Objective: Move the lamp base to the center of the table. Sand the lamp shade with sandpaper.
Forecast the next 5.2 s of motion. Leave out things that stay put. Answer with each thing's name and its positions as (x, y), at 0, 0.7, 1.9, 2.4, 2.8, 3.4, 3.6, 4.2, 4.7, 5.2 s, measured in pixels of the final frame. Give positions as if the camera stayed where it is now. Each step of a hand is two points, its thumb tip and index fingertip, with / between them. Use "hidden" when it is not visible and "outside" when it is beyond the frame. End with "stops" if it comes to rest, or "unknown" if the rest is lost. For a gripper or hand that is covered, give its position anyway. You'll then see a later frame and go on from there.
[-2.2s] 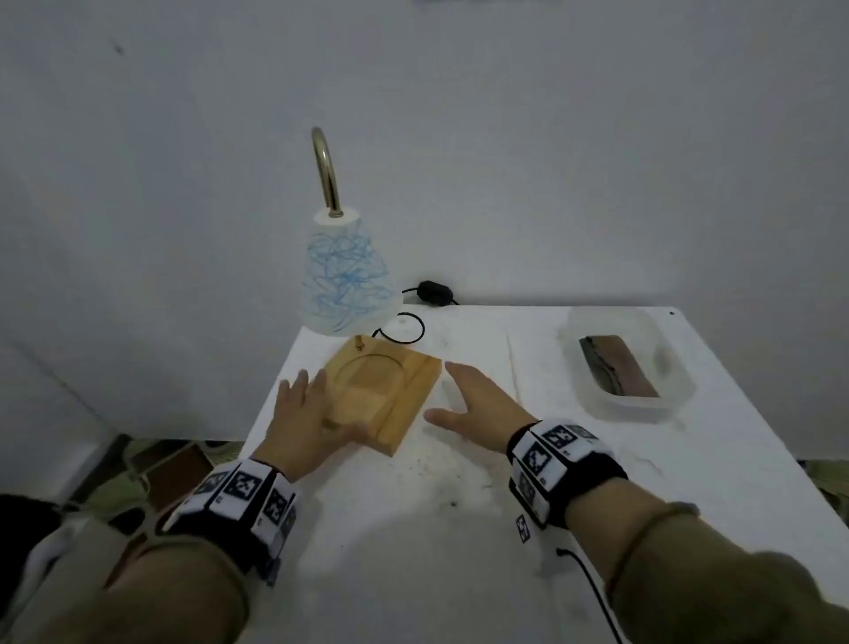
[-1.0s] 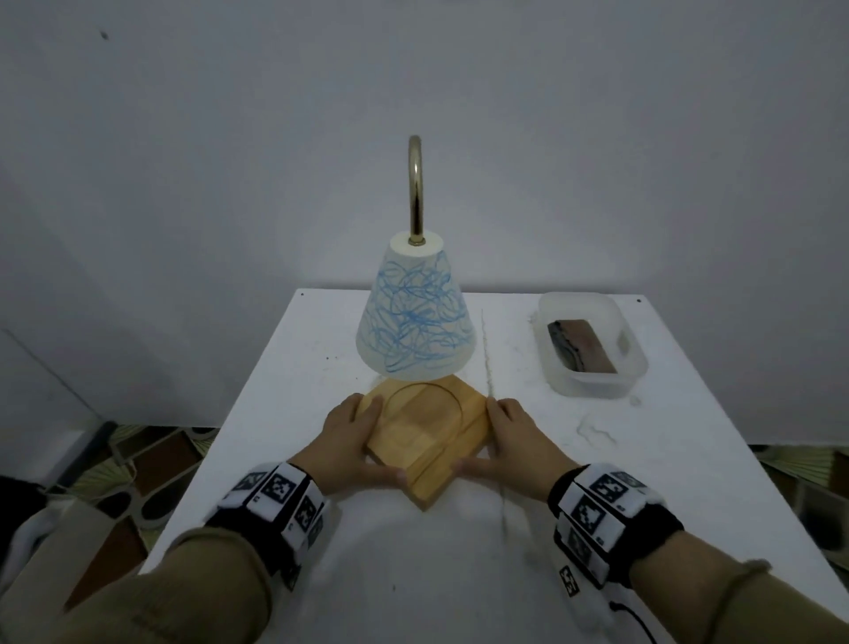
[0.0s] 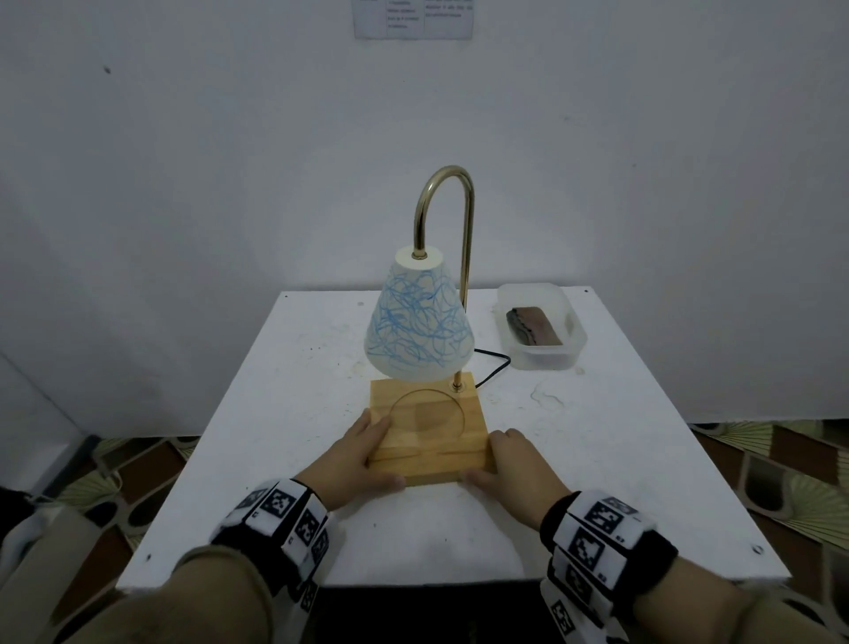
folded gray-brown sandpaper: (533, 327) (533, 327) (621, 416) (604, 414) (599, 417) (625, 406) (643, 438) (623, 434) (596, 383) (573, 367)
translucent plastic container: (539, 325) (539, 325) (629, 412) (630, 413) (630, 413) (630, 413) (630, 413) (619, 399) (594, 355) (593, 351)
right hand: (460, 465)/(485, 456) (518, 351)/(528, 340) (644, 459)/(648, 460) (597, 415)/(595, 393) (597, 430)/(589, 383) (629, 409)/(607, 381) (636, 438)/(608, 424) (616, 459)/(599, 437) (589, 393)/(576, 377) (568, 358)/(568, 320)

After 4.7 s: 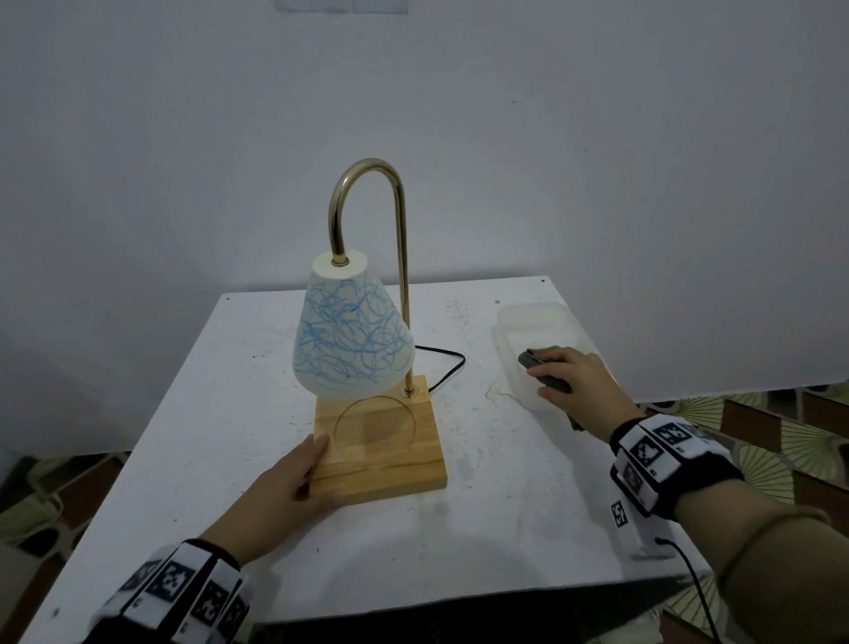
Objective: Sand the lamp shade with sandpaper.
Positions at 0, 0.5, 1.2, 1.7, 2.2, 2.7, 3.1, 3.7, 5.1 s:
folded gray-brown sandpaper: (549, 380) (520, 369) (406, 368) (414, 373) (419, 379) (419, 391) (407, 399) (417, 392) (410, 382)
left hand: (343, 493)/(327, 432) (354, 482)/(331, 416) (356, 481)/(331, 409) (358, 482)/(335, 406) (357, 486)/(336, 404) (356, 486)/(337, 405) (358, 488)/(338, 406) (354, 459)/(335, 405) (354, 462)/(337, 404)
right hand: (542, 391)/(529, 375) (513, 362)/(513, 321) (403, 336)/(411, 300) (414, 337)/(413, 313) (418, 347)/(415, 324) (421, 364)/(418, 340) (408, 379)/(411, 345) (418, 365)/(420, 342) (413, 352)/(411, 329)

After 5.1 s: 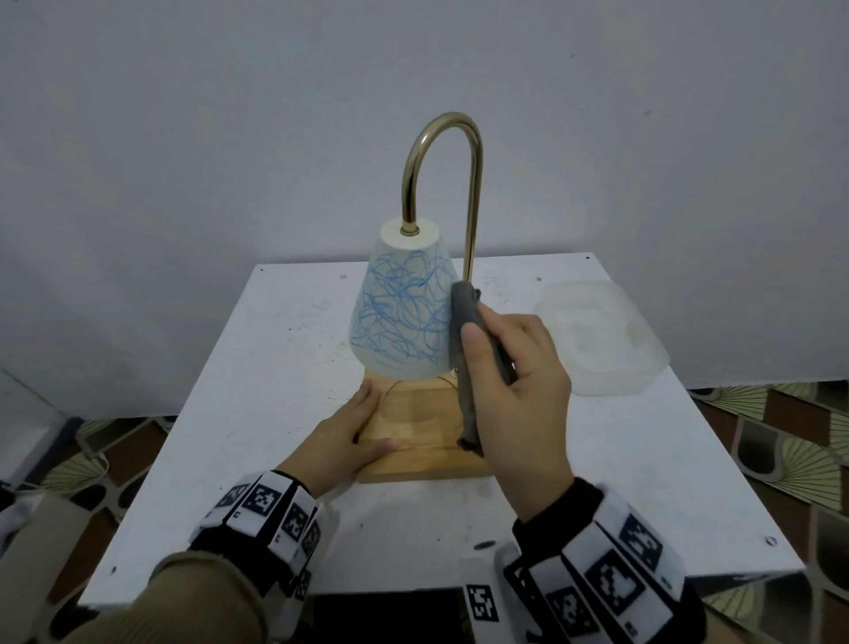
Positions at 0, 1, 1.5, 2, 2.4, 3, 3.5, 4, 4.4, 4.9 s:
folded gray-brown sandpaper: (468, 361) (476, 324) (485, 340) (488, 362) (471, 350) (471, 354) (468, 338) (478, 339) (478, 360) (468, 332)
right hand: (472, 330)/(471, 305) (484, 276)/(469, 263) (486, 295)/(471, 290) (492, 331)/(480, 319) (479, 318)/(472, 295) (479, 328)/(476, 303) (479, 302)/(470, 285) (487, 294)/(473, 289) (487, 331)/(479, 312) (471, 298)/(472, 277)

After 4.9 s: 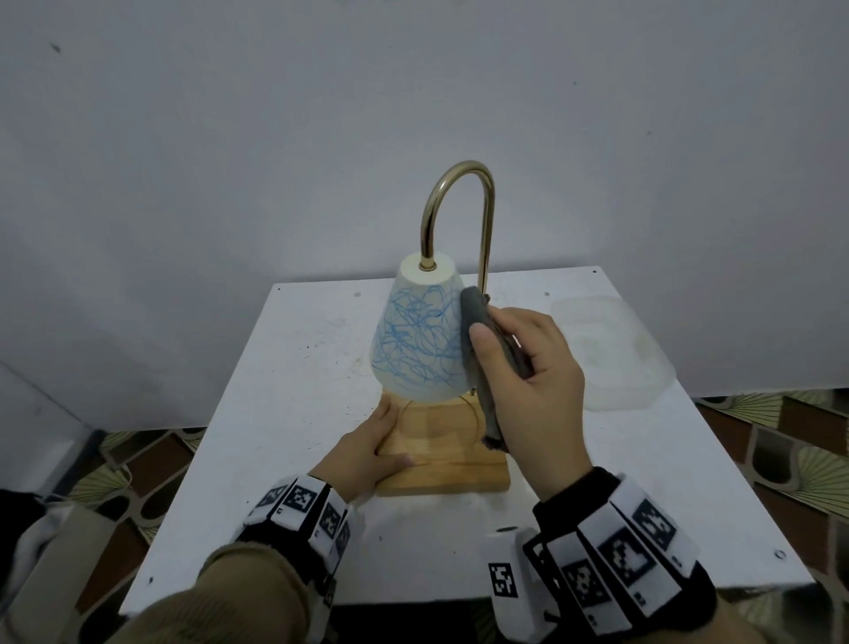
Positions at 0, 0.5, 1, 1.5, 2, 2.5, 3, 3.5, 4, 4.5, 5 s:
folded gray-brown sandpaper: (480, 359) (466, 347) (475, 335) (490, 347) (499, 376) (484, 374) (483, 358) (487, 353) (493, 359) (494, 377) (487, 380)
right hand: (482, 327)/(482, 307) (472, 315)/(471, 284) (483, 292)/(471, 278) (495, 306)/(483, 294) (502, 344)/(491, 327) (488, 350)/(482, 324) (492, 325)/(485, 309) (498, 314)/(487, 300) (501, 323)/(491, 311) (499, 341)/(494, 335) (495, 354)/(488, 336)

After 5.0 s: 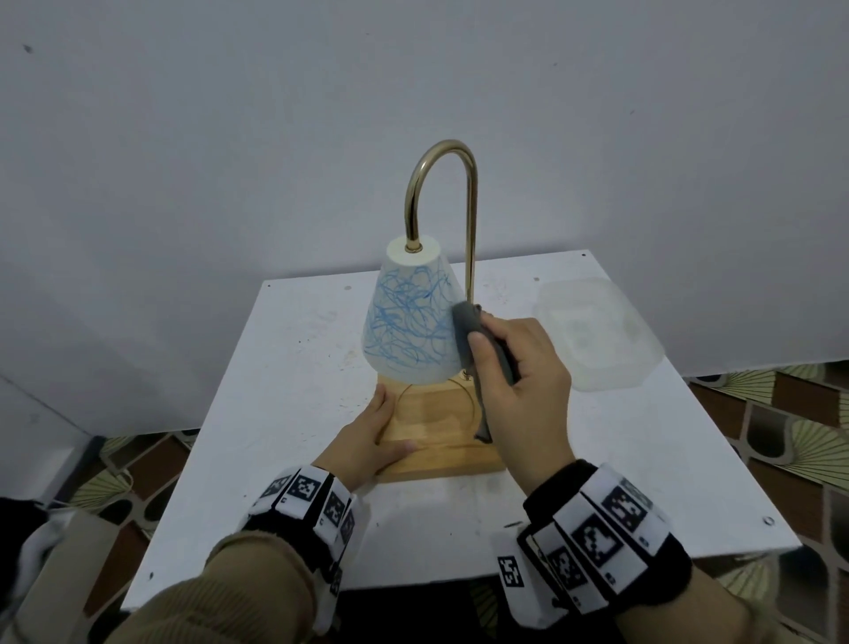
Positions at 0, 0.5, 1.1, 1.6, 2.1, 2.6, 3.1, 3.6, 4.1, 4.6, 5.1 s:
folded gray-brown sandpaper: (474, 361) (451, 327) (454, 325) (442, 311) (436, 306) (443, 320) (455, 320) (456, 321) (460, 322) (455, 338) (461, 359)
left hand: (414, 441)/(388, 384) (416, 440)/(389, 383) (417, 440)/(390, 383) (417, 438)/(391, 383) (417, 439)/(391, 383) (418, 439)/(391, 383) (417, 439)/(393, 383) (420, 427)/(392, 378) (426, 435)/(394, 376) stops
right hand: (480, 336)/(473, 318) (463, 299)/(456, 276) (464, 310)/(460, 278) (447, 299)/(444, 264) (439, 298)/(440, 264) (454, 292)/(452, 260) (464, 289)/(461, 262) (463, 294)/(463, 264) (469, 293)/(468, 275) (467, 314)/(467, 292) (466, 336)/(465, 310)

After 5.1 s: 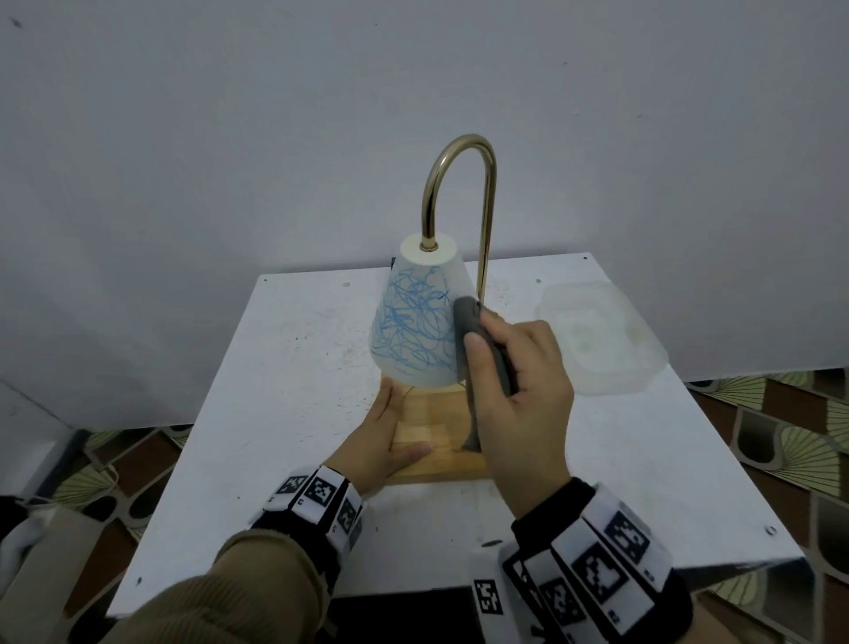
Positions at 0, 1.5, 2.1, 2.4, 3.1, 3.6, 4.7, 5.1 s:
folded gray-brown sandpaper: (472, 363) (473, 391) (494, 392) (480, 387) (489, 399) (497, 401) (499, 402) (465, 393)
left hand: (430, 443)/(399, 376) (432, 445)/(400, 377) (433, 445)/(400, 377) (433, 445)/(405, 374) (432, 444)/(402, 377) (434, 447)/(405, 376) (426, 459)/(401, 380) (428, 453)/(402, 378)
right hand: (478, 339)/(477, 312) (479, 375)/(479, 346) (500, 365)/(496, 343) (488, 362)/(483, 336) (494, 375)/(489, 352) (505, 377)/(500, 350) (508, 373)/(503, 353) (464, 372)/(465, 343)

